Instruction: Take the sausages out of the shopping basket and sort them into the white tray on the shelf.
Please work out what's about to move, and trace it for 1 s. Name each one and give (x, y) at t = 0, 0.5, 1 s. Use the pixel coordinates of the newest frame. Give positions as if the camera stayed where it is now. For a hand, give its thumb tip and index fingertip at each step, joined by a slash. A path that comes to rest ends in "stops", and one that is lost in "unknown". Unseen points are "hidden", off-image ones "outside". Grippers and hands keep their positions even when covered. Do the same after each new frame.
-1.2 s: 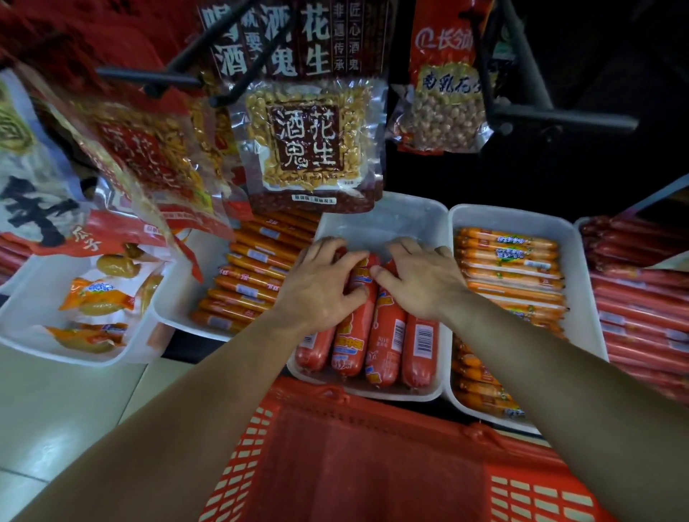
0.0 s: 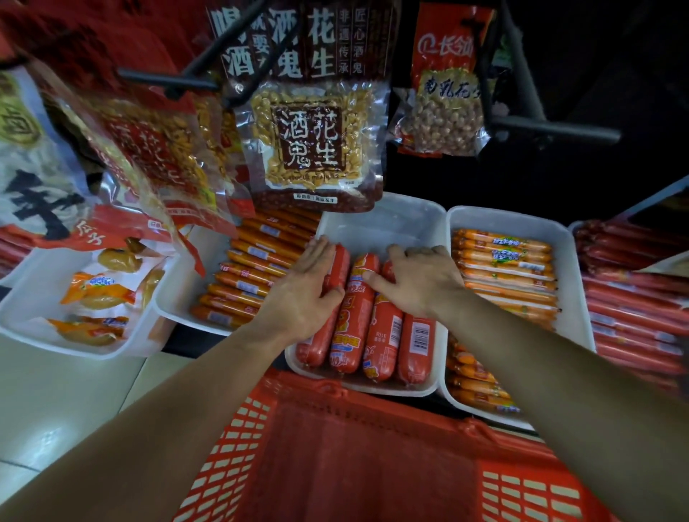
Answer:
left hand: (340, 284)/(328, 237) (329, 293)/(317, 252) (343, 292)/(329, 245)
right hand: (364, 274)/(394, 261) (397, 306)/(427, 261) (399, 305)/(433, 257)

